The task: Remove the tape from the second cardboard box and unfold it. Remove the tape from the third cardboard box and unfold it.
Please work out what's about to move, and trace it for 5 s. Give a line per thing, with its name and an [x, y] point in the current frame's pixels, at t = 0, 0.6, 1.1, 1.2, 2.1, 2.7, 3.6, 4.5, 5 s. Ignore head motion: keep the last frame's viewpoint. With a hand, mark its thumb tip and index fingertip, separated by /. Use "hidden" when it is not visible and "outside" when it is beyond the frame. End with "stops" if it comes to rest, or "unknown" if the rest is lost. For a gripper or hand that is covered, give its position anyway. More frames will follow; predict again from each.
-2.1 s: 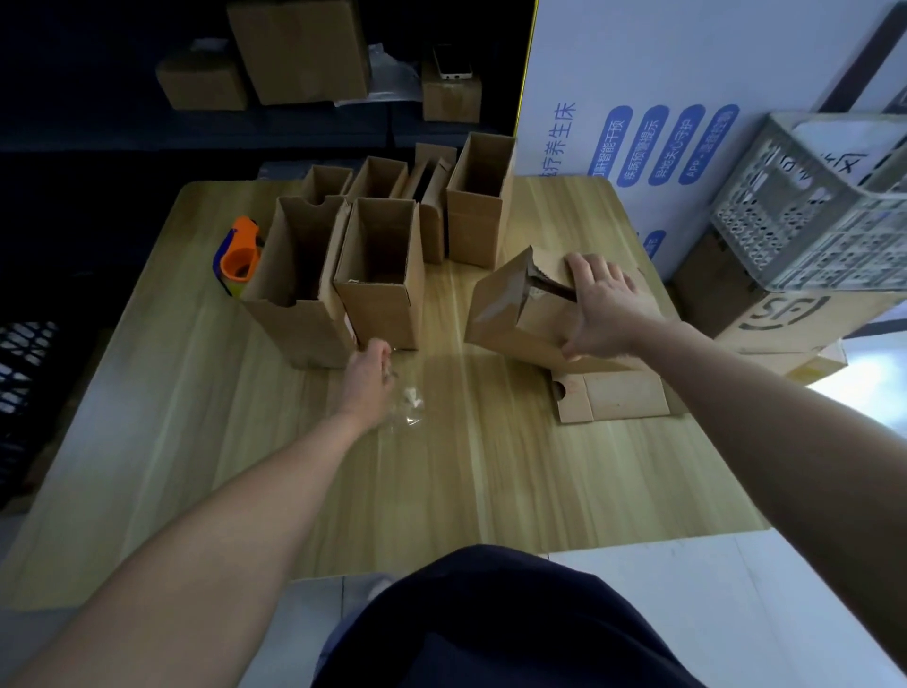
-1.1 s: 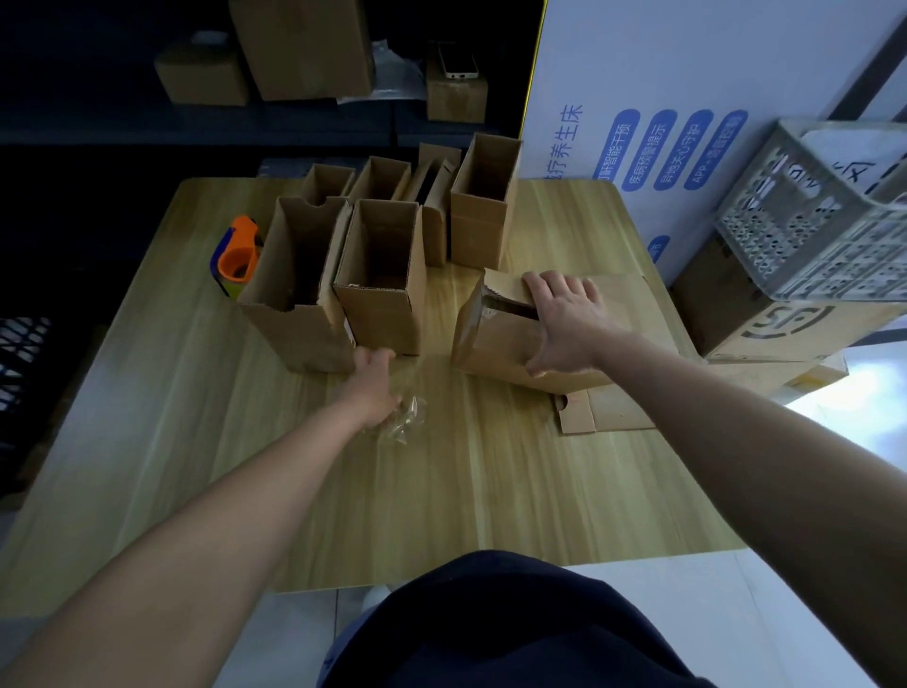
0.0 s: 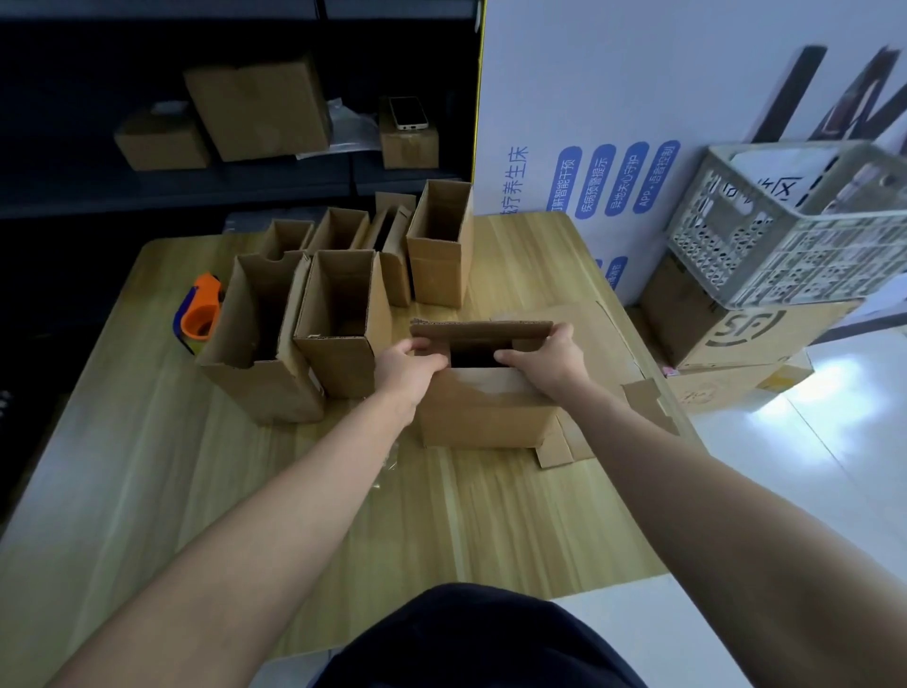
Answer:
plain brown cardboard box: [483, 386] [480, 373] [479, 382] [478, 382] [524, 414] [524, 465] [538, 381] [601, 433] [583, 491]
left hand: [444, 355]/[432, 341] [420, 363]/[423, 323] [458, 369]/[399, 344] [456, 373]/[397, 337] [425, 327]/[435, 351] [496, 482]/[464, 417] [462, 400]/[436, 349] [526, 454]/[525, 405] [413, 346]/[426, 328]
right hand: [498, 351]/[547, 332] [538, 333]/[533, 330] [512, 302]/[516, 337] [513, 298]/[515, 337] [553, 382]/[575, 378] [576, 449]/[595, 431] [558, 353]/[555, 357] [595, 433]/[614, 397] [457, 352]/[465, 322]

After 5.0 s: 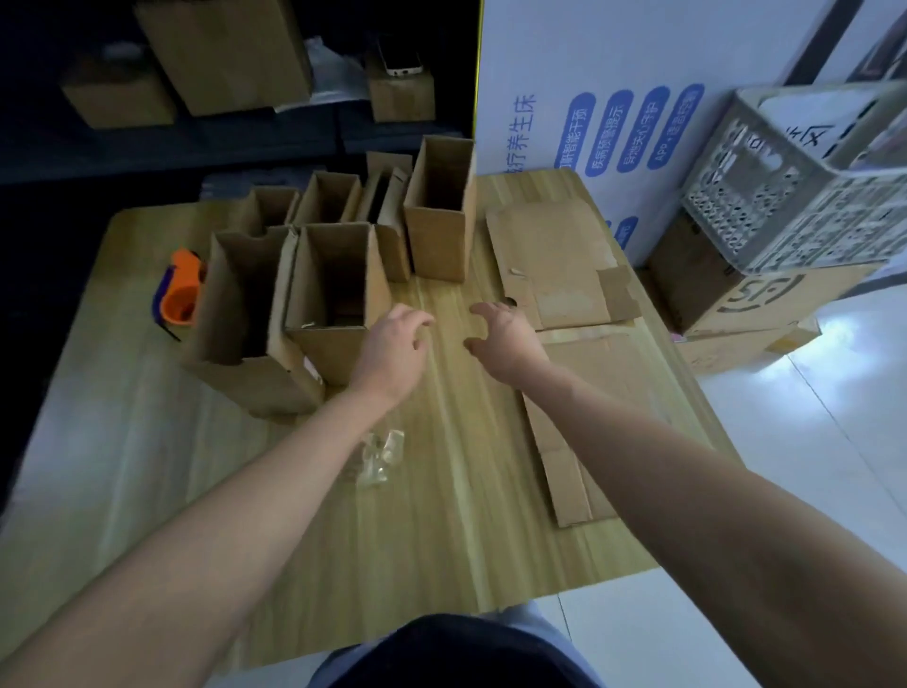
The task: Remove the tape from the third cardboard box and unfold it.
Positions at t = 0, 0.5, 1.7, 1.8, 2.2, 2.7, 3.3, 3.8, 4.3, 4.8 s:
brown cardboard box with clear tape: [337, 295] [342, 297] [565, 383] [555, 376] [554, 393] stops
clear tape strip: hidden hidden hidden hidden [535, 410] [539, 384] [537, 383] [541, 383] stops
left hand: [418, 335]/[431, 314] [267, 327]/[280, 305] [525, 395]/[499, 334] [504, 339]/[488, 345] [480, 330]/[481, 368] [500, 403]/[506, 364] [517, 388]/[517, 357] [538, 402]/[535, 366] [548, 386]/[538, 367] [546, 388]/[538, 383]
right hand: [466, 339]/[473, 304] [349, 334]/[344, 323] [621, 349]/[670, 338] [632, 351]/[668, 350] [625, 329]/[629, 341] [565, 368]/[612, 328] [547, 417]/[571, 331] stops

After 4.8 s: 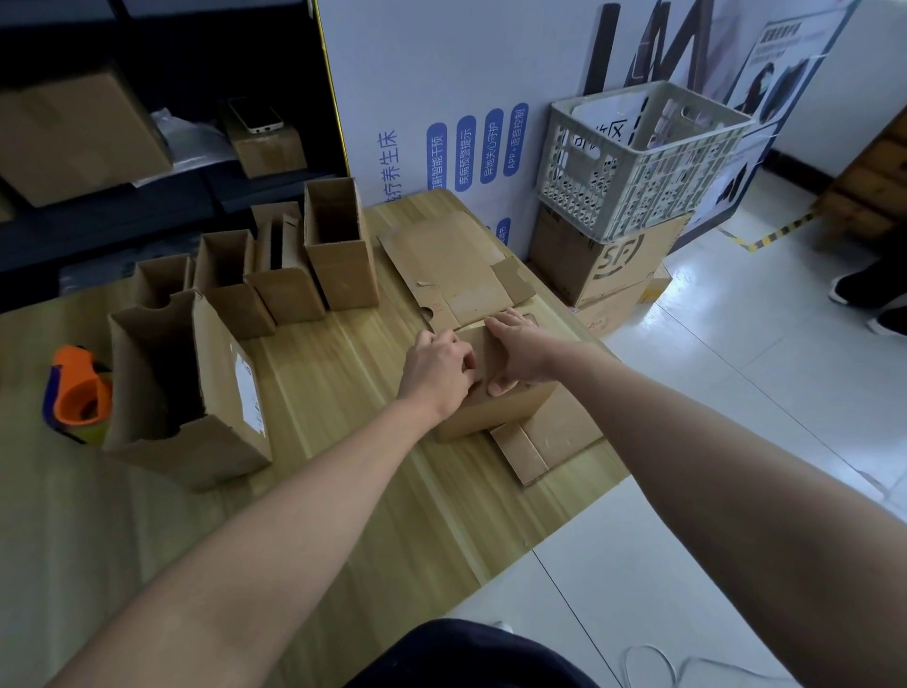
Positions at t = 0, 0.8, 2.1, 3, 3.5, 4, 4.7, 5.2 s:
brown cardboard box with clear tape: [486, 379] [488, 379] [483, 382] [455, 358] [453, 389] [452, 367] [430, 388] [432, 389]
clear tape strip: [479, 362] [476, 365] [416, 381] [401, 336] [397, 350] [403, 328] [399, 362] [406, 361]
left hand: [479, 364]/[471, 363] [478, 367]/[465, 367] [399, 344]/[407, 357] [367, 315]/[378, 315] [389, 335]/[374, 335] [383, 311]/[386, 311] [397, 345]/[384, 346] [408, 348]/[398, 349]
right hand: [488, 388]/[484, 316] [487, 389]/[485, 315] [500, 401]/[494, 323] [480, 380]/[492, 297] [471, 416]/[458, 353] [461, 359]/[458, 310] [437, 414]/[431, 334] [433, 409]/[432, 334]

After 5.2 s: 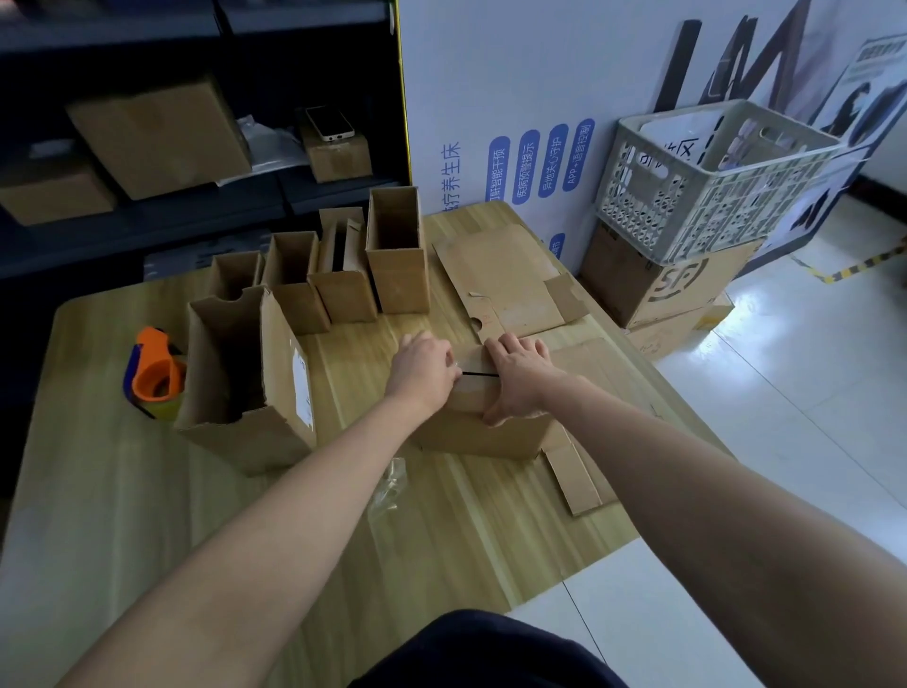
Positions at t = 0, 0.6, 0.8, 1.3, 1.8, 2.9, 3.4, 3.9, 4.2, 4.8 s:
brown cardboard box with clear tape: [479, 403] [476, 403] [482, 408] [481, 409] [479, 413] [491, 417] [478, 388] [459, 383] [466, 377] [474, 393]
clear tape strip: [456, 372] [380, 361] [337, 344] [385, 456] [371, 465] hidden hidden hidden hidden hidden
left hand: [459, 359]/[449, 359] [347, 355]/[358, 357] [303, 346]/[297, 337] [362, 467]/[375, 466] [355, 449]/[362, 434] [445, 371]/[433, 365] [442, 376]/[399, 346] [438, 368]/[404, 365] [427, 353]/[418, 354] [384, 352]/[391, 339]
right hand: [479, 423]/[483, 347] [483, 426]/[480, 349] [488, 426]/[486, 350] [487, 424]/[487, 347] [487, 427]/[484, 349] [516, 351]/[527, 371] [491, 317]/[529, 321] [471, 360]/[521, 315] [487, 369]/[515, 343] [497, 356]/[529, 342]

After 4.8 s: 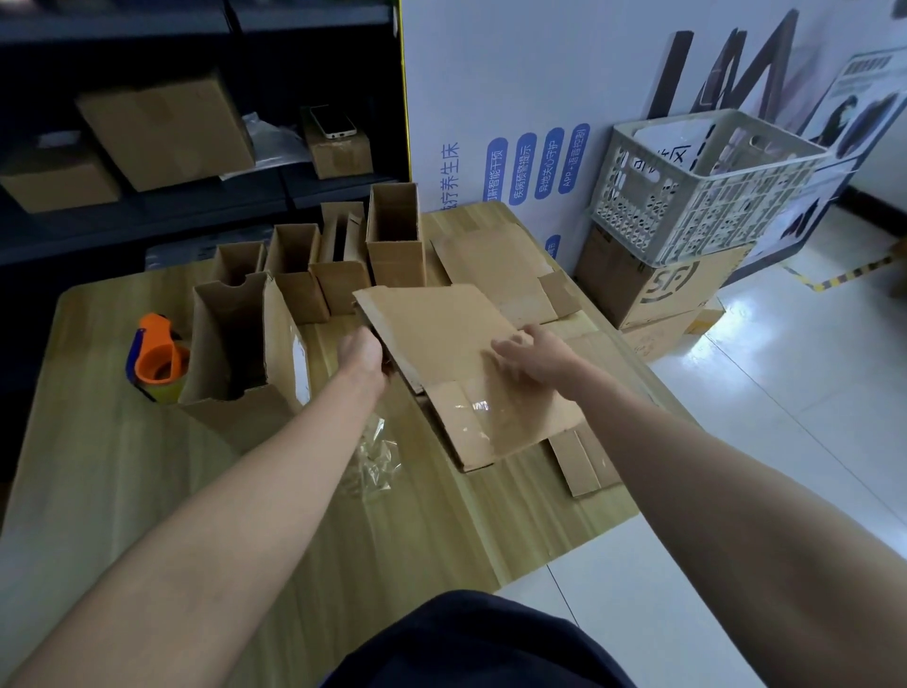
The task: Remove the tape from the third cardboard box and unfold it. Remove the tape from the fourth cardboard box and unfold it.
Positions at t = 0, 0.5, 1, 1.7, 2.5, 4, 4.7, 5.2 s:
brown cardboard box with clear tape: [468, 372] [510, 426] [572, 401] [616, 390] [595, 443] stops
cardboard box with white label: [244, 359] [244, 359] [244, 359] [244, 359] [244, 359] [516, 373] [512, 386] [515, 386]
left hand: [382, 335]/[389, 324] [450, 418]/[420, 407] [503, 420]/[472, 404] [553, 428]/[520, 390] [389, 345]/[383, 322] [486, 408]/[469, 303] [469, 380]/[462, 345] [491, 409]/[475, 346]
right hand: [490, 341]/[522, 330] [532, 405]/[555, 398] [594, 399]/[599, 392] [615, 419]/[624, 390] [407, 342]/[411, 310] [537, 318]/[567, 280] [512, 392]/[519, 309] [513, 388]/[518, 310]

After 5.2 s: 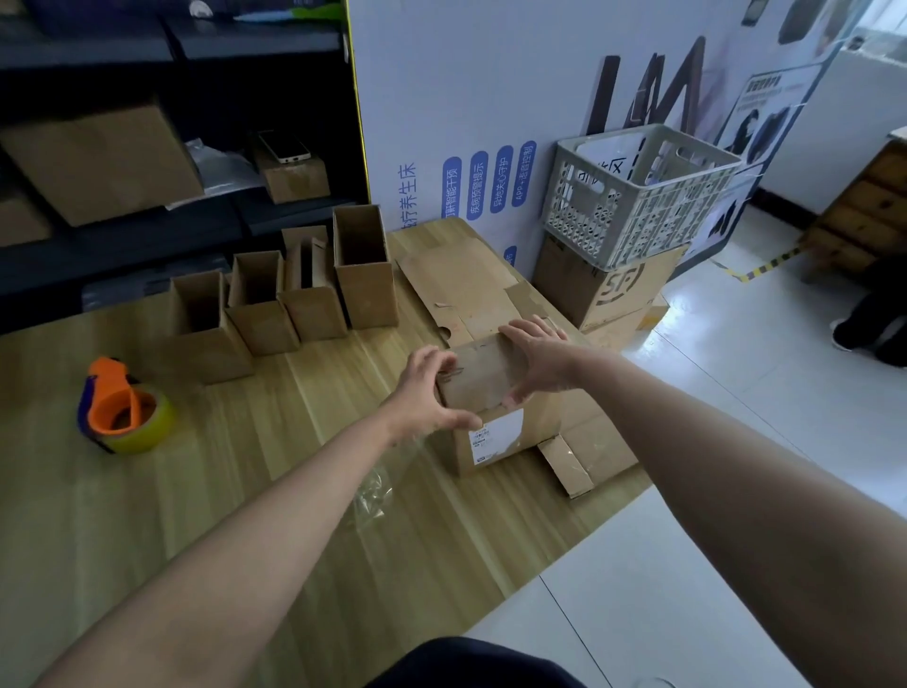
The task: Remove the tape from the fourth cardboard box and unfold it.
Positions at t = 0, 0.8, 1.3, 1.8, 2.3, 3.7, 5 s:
cardboard box with white label: [496, 397] [459, 389] [490, 389] [484, 391] [475, 411] [471, 423] [471, 427]
left hand: [483, 423]/[459, 362] [392, 347]/[393, 381] [447, 376]/[405, 355] [438, 462]/[436, 357] [452, 439]/[436, 349] [441, 397]/[433, 391] [424, 396]/[432, 403]
right hand: [500, 400]/[496, 323] [513, 336]/[523, 323] unknown

